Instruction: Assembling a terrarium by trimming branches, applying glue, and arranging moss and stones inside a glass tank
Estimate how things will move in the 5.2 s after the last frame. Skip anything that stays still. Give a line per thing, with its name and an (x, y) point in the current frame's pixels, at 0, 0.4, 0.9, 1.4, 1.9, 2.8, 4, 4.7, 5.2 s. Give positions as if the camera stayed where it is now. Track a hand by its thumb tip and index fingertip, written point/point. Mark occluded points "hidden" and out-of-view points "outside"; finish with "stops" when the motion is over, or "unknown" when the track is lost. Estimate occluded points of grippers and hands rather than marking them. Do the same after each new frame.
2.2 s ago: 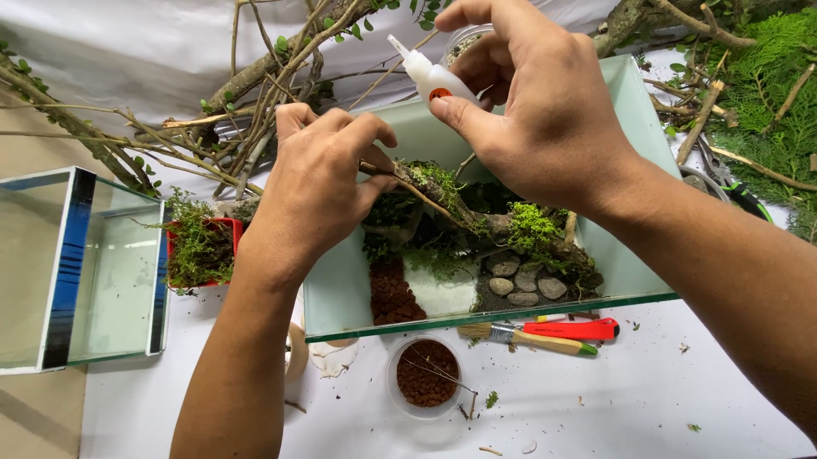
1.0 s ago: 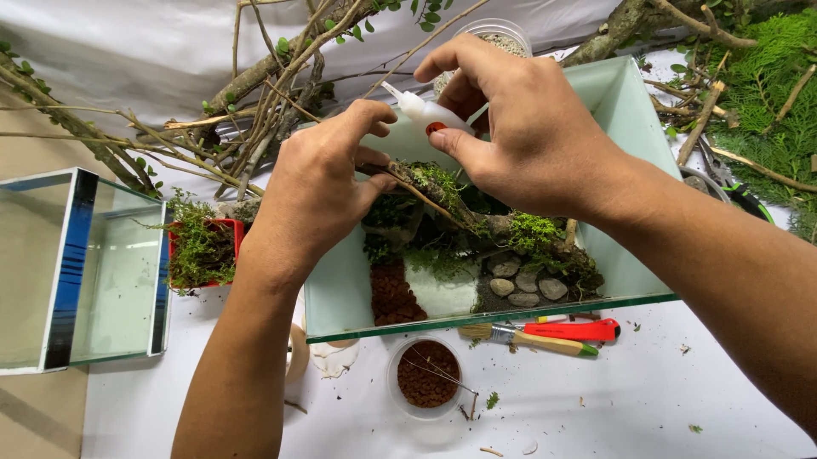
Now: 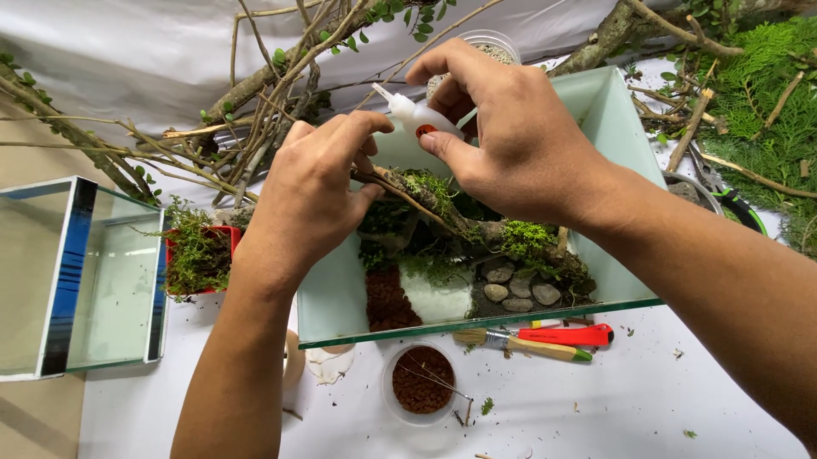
white glue bottle: (421, 120) (421, 153) (424, 169) (410, 176) (400, 173) (400, 172) (393, 170) (396, 173) (400, 159)
left hand: (368, 191)/(386, 135) (370, 194)/(383, 129) (369, 191)/(386, 119) (367, 190)/(385, 123) (367, 189)/(385, 125) (365, 190)/(386, 129) (372, 186)/(385, 118) stops
right hand: (428, 142)/(413, 87) (430, 166)/(418, 149) (440, 176)/(423, 166) (447, 189)/(428, 179) (432, 168)/(430, 181) (434, 163)/(428, 179) (421, 167)/(423, 175) (430, 168)/(427, 177) (444, 170)/(402, 145)

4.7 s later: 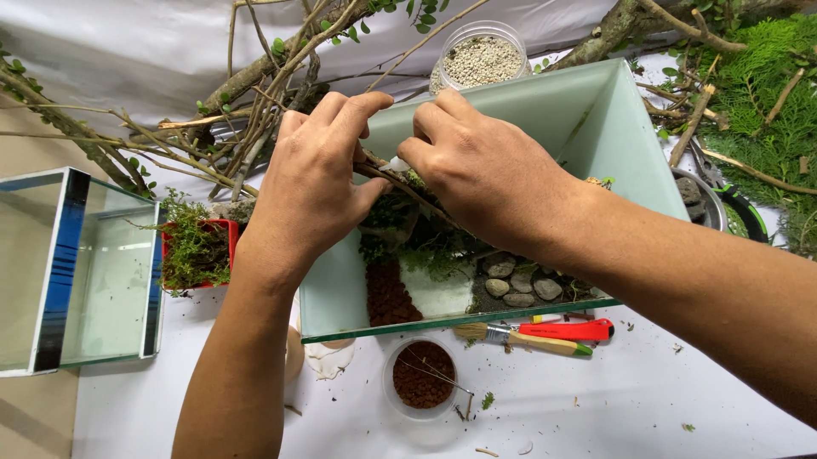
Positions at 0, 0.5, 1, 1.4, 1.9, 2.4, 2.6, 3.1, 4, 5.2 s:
white glue bottle: (400, 164) (404, 150) (788, 312) (705, 307) (690, 305) (675, 307) stops
red utility knife: (562, 330) (562, 330) (562, 330) (562, 330) (562, 330) (562, 330) (562, 330) (556, 330) (692, 443) (417, 173)
right hand: (434, 159)/(431, 169) (449, 161)/(407, 136) outside/(801, 272) (693, 314)/(720, 294) (671, 311)/(716, 277) (725, 239)/(740, 215) (737, 226)/(749, 209) (597, 347)/(578, 319) (704, 452)/(698, 434) (443, 193)/(467, 192)

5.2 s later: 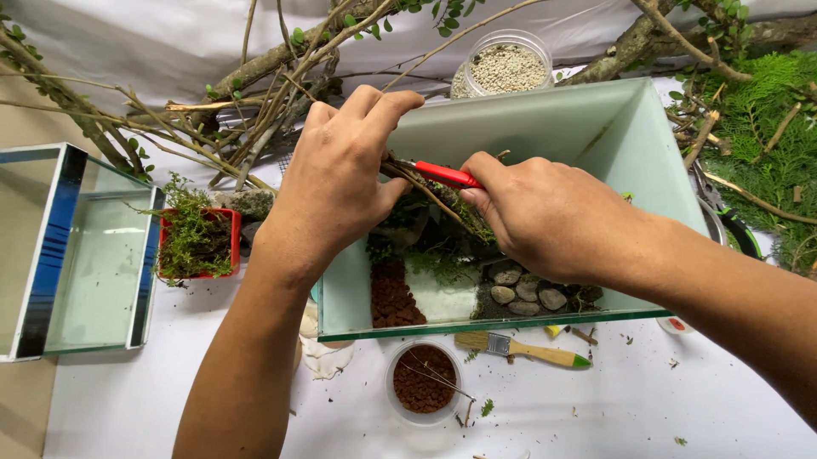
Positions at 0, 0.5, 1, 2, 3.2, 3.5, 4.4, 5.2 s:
thin brown twig: (304, 91) (300, 104) (369, 148) (381, 142) (393, 156) (394, 157) (392, 152) (388, 149)
left hand: (402, 174)/(418, 106) (414, 175)/(422, 102) (402, 153)/(408, 95) (386, 157)/(417, 86) (410, 185)/(432, 92) (412, 183)/(430, 92) (408, 179)/(426, 95) (395, 170)/(427, 102)

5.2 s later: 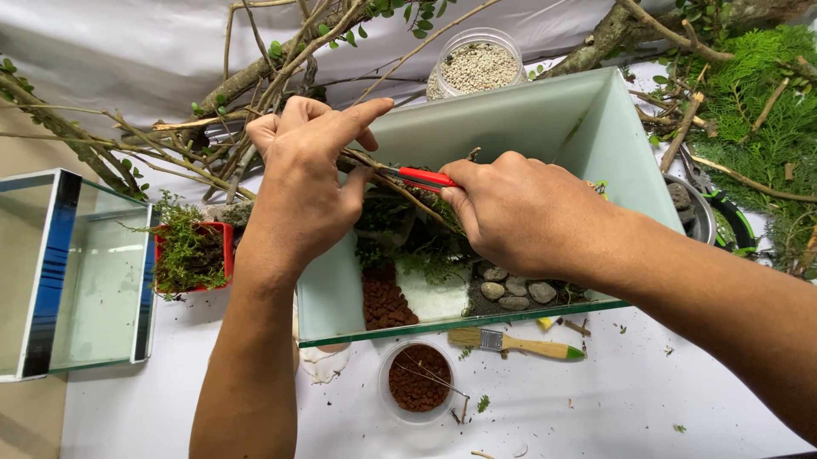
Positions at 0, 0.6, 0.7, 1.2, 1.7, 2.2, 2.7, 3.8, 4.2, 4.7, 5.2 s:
red utility knife: (428, 177) (428, 173) (434, 158) (439, 162) (437, 162) (433, 160) (430, 167) (426, 173) (422, 175) (422, 181) (423, 182)
thin brown twig: (357, 156) (365, 152) (367, 152) (370, 154) (370, 154) (373, 153) (365, 158) (376, 167) (368, 160) (366, 160) (359, 157)
left hand: (367, 175)/(390, 107) (355, 168)/(384, 112) (357, 162)/(379, 110) (343, 160)/(367, 104) (336, 154)/(371, 109) (338, 160)/(377, 122) (334, 178)/(366, 161) (343, 174)/(368, 169) (347, 163)/(371, 151) (354, 168)/(378, 145) (352, 176)/(378, 147)
right hand: (451, 194)/(463, 201) (451, 190)/(470, 190) (457, 181)/(474, 179) (463, 178)/(482, 184) (460, 180)/(479, 181) (455, 178)/(473, 178) (451, 184)/(466, 184) (445, 189)/(458, 188) (444, 195)/(456, 193) (444, 202)/(453, 196) (442, 204)/(452, 197)

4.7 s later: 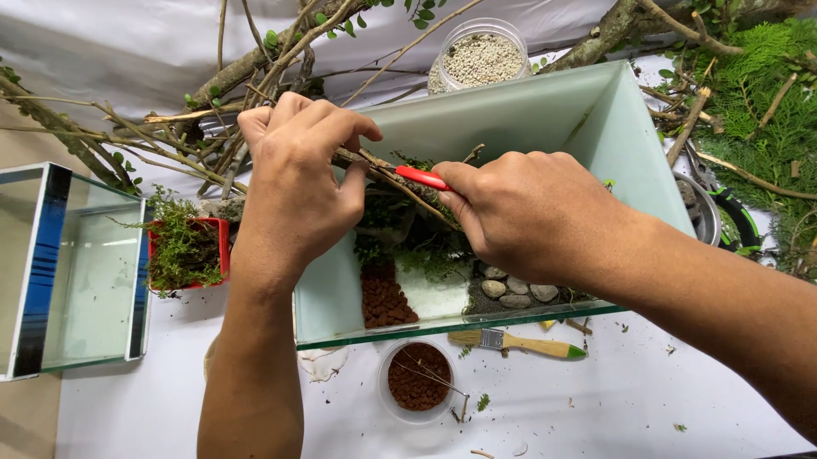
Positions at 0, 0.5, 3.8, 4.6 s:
thin brown twig: (366, 156) (359, 152) (313, 116) (313, 116)
right hand: (447, 200)/(456, 193) (444, 201)/(455, 194) (462, 201)/(439, 179) (457, 203)/(440, 185)

